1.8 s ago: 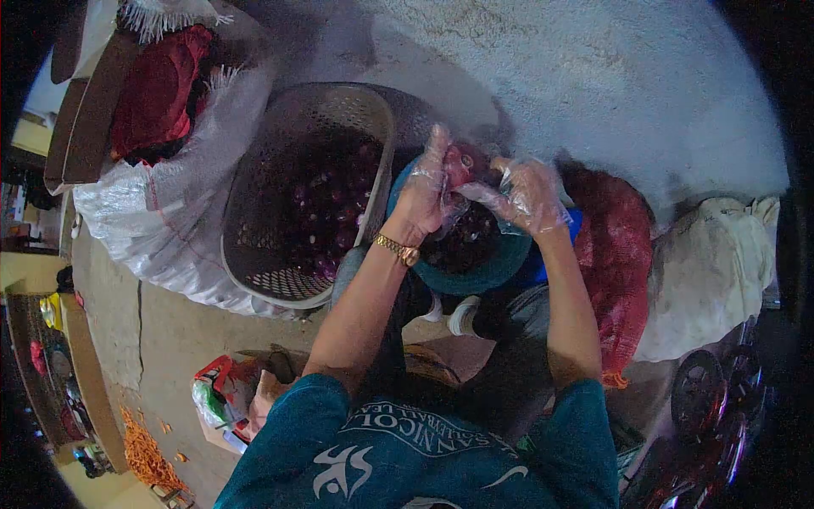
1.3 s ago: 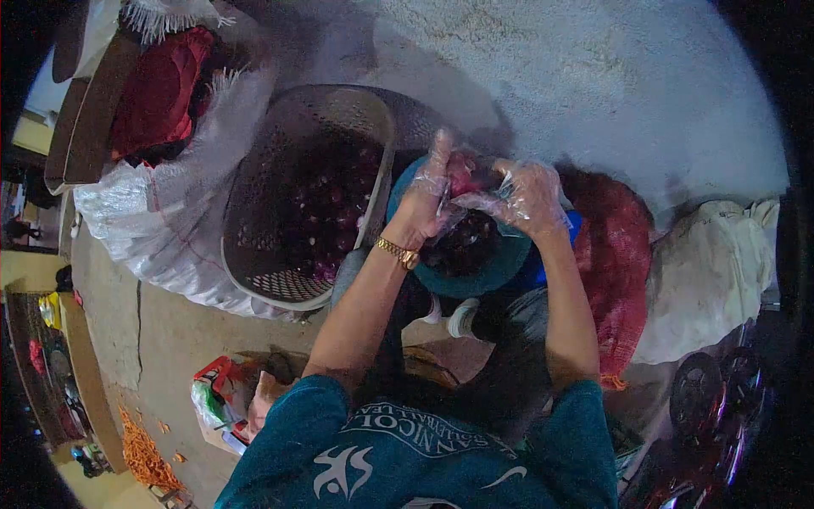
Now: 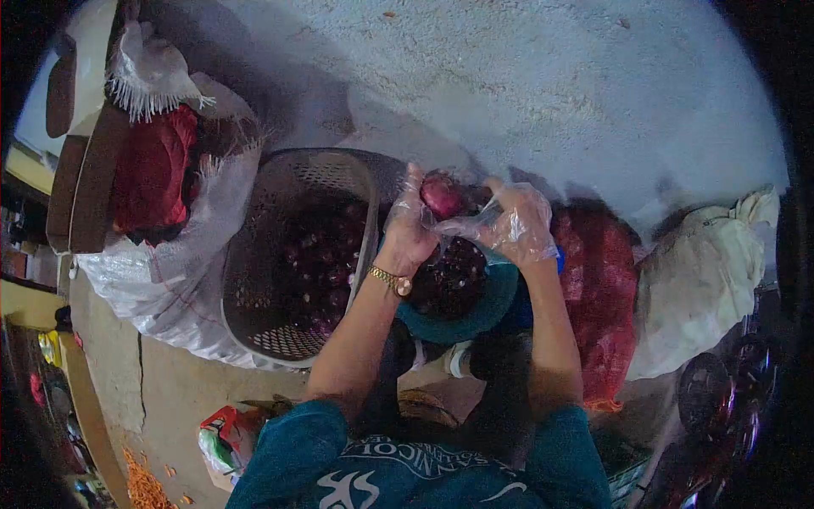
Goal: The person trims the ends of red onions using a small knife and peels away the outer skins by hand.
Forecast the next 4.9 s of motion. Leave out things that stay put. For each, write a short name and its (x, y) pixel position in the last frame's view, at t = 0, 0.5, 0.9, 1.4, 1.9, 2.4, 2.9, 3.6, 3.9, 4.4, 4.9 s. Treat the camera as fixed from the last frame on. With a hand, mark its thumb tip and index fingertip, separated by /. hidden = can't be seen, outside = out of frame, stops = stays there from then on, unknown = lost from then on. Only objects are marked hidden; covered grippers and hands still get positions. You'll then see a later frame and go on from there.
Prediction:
small knife: (480, 196) (477, 197) (473, 198) (476, 204) (476, 205) (477, 201) (476, 205) (478, 205) (474, 213) (465, 235) (459, 230)
left hand: (408, 164)/(450, 174) (412, 165)/(448, 176) (412, 169)/(445, 179) (419, 168)/(452, 181) (419, 167)/(452, 182) (420, 167)/(454, 182) (423, 167)/(457, 187) (418, 168)/(451, 182) (418, 168)/(452, 184) (404, 168)/(439, 177) (399, 174)/(427, 175)
right hand: (464, 228)/(492, 193) (459, 229)/(485, 190) (452, 229)/(479, 189) (456, 229)/(481, 194) (457, 225)/(477, 201) (462, 231)/(487, 190) (460, 232)/(483, 194) (457, 209)/(474, 199) (457, 222)/(477, 210) (454, 254)/(465, 234) (459, 250)/(474, 236)

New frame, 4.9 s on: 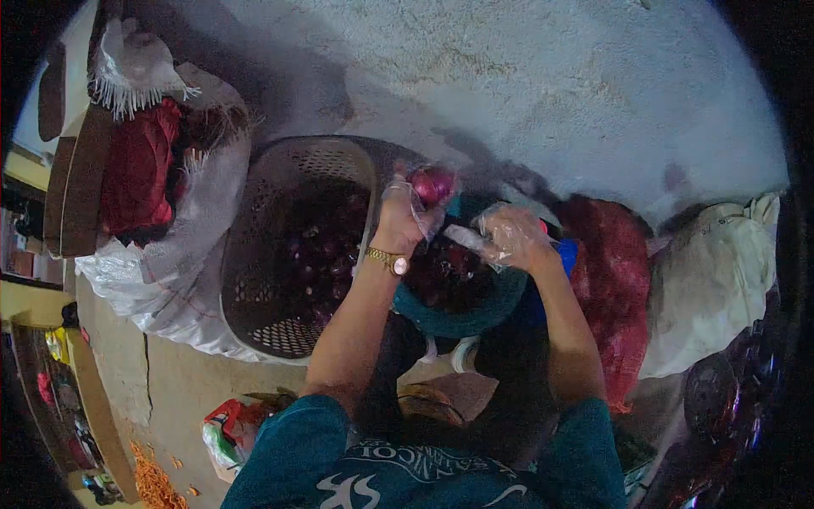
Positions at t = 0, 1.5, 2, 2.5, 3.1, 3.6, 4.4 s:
red onion: (432, 185) (461, 188) (460, 189) (451, 187) (457, 196) stops
small knife: (466, 223) (490, 194) (492, 197) (481, 206) (490, 196) (488, 199) (480, 217)
left hand: (401, 162)/(431, 163) (436, 151)/(462, 167) (436, 155)/(462, 168) (425, 149)/(456, 163) (433, 151)/(471, 177) (438, 149)/(475, 180) (428, 150)/(460, 173)
right hand: (465, 245)/(481, 229) (464, 215)/(489, 188) (469, 199)/(486, 192) (461, 218)/(487, 205) (474, 225)/(499, 184) (473, 224)/(494, 189) (468, 238)/(482, 216)

